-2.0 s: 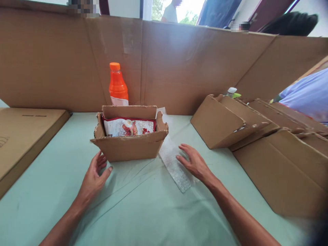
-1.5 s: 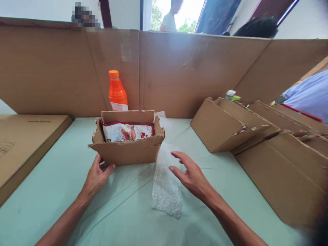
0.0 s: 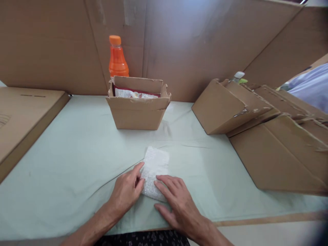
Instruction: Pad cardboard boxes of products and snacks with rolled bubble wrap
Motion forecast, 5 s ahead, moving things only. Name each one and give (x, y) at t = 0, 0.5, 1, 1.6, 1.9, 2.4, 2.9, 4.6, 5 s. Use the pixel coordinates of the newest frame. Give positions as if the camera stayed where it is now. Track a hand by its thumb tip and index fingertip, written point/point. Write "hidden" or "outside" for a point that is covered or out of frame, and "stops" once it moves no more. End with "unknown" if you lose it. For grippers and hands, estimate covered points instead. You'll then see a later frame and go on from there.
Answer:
open cardboard box with snack bags: (138, 107) (138, 107) (138, 107) (138, 107) (143, 106) (147, 145) (260, 156) stops
long bubble wrap strip: (155, 174) (153, 174) (152, 175) (156, 165) (178, 124) (127, 134) (132, 139) hidden hidden
left hand: (140, 177)/(144, 163) (140, 179)/(145, 168) (131, 188)/(128, 174) (134, 148)/(137, 131) (124, 106)/(129, 108) (110, 166)/(122, 162) (93, 163)/(84, 145) (227, 179)/(229, 163) (214, 230)/(227, 222)
right hand: (161, 197)/(155, 185) (168, 187)/(163, 179) (158, 178)/(153, 175) (161, 169)/(161, 171) (188, 126)/(186, 124) (137, 133)/(137, 137) (199, 115)/(197, 113) (235, 199)/(244, 187) outside

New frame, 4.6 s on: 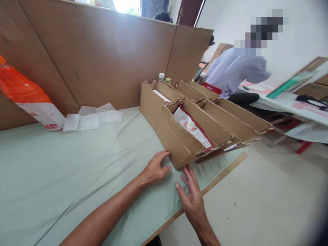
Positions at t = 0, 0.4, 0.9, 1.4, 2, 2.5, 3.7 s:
long bubble wrap strip: hidden hidden hidden (176, 115) (109, 176) (109, 177) (77, 101)
left hand: (170, 166)/(170, 150) (166, 223)/(175, 207) (168, 222)/(176, 207) (151, 193)/(158, 185) (117, 166)/(122, 161) (117, 170)/(123, 166) (93, 118)/(86, 107)
right hand: (178, 181)/(183, 166) (224, 152)/(221, 142) (181, 130)/(178, 132) (188, 119)/(188, 121) (165, 97)/(165, 98) unknown

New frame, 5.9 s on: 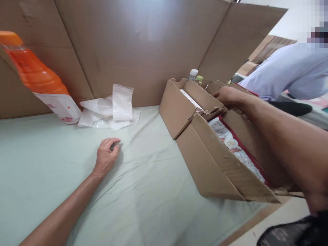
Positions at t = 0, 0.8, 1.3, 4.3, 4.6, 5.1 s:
small folded bubble wrap: hidden (107, 116) (115, 121) hidden hidden hidden
folded bubble wrap piece: hidden hidden outside hidden hidden (106, 108)
bubble wrap sheet: hidden hidden hidden (100, 87) (84, 117) (92, 122)
left hand: (117, 144)/(120, 141) (106, 110)/(100, 111) (146, 153)/(138, 142) unknown

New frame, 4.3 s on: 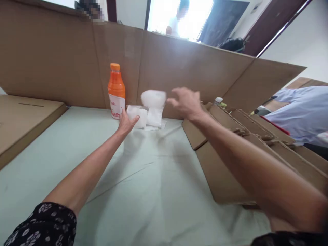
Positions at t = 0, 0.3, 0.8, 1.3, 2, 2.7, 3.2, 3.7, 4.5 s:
folded bubble wrap piece: hidden hidden (146, 113) (143, 117) (140, 120) (140, 117) (142, 119) (147, 117) (143, 113)
bubble wrap sheet: (154, 99) (131, 116) (130, 121) (124, 121) (121, 122) (114, 120) (121, 123) (139, 113) (134, 112)
right hand: (173, 98)/(174, 96) (150, 126)/(148, 122) (140, 127)/(140, 124) (123, 124)/(124, 121) (133, 134)/(132, 128) (137, 132)/(137, 126) (140, 132)/(138, 125) (144, 130)/(144, 121) (144, 131)/(139, 127)

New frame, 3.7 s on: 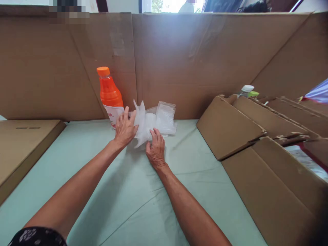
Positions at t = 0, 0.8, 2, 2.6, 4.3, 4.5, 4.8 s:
open cardboard box with snack bags: (277, 188) (277, 188) (277, 188) (177, 200) (139, 154) (135, 155) (132, 155)
folded bubble wrap piece: (150, 126) (145, 121) stops
bubble wrap sheet: (139, 123) (134, 121) (129, 128) (129, 128) hidden (206, 166) (186, 206)
left hand: (136, 126)/(136, 113) (142, 133)/(141, 125) outside/(112, 212) outside/(125, 204) (114, 184)/(111, 175) (112, 185)/(109, 173) (109, 186)/(104, 175)
right hand: (148, 142)/(147, 130) (149, 142)/(143, 138) unknown

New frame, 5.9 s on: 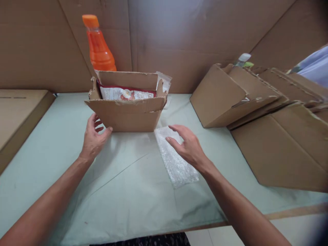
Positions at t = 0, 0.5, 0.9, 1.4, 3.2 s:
open cardboard box with snack bags: (129, 106) (133, 100) stops
bubble wrap sheet: (176, 157) (176, 157) (166, 155) (153, 182) (153, 182)
left hand: (112, 128)/(101, 113) (115, 127)/(104, 114) (135, 184)/(139, 166) (121, 225)/(132, 206) unknown
right hand: (166, 138)/(166, 129) (169, 125)/(167, 117) (163, 161)/(161, 148) (162, 168)/(156, 156) unknown

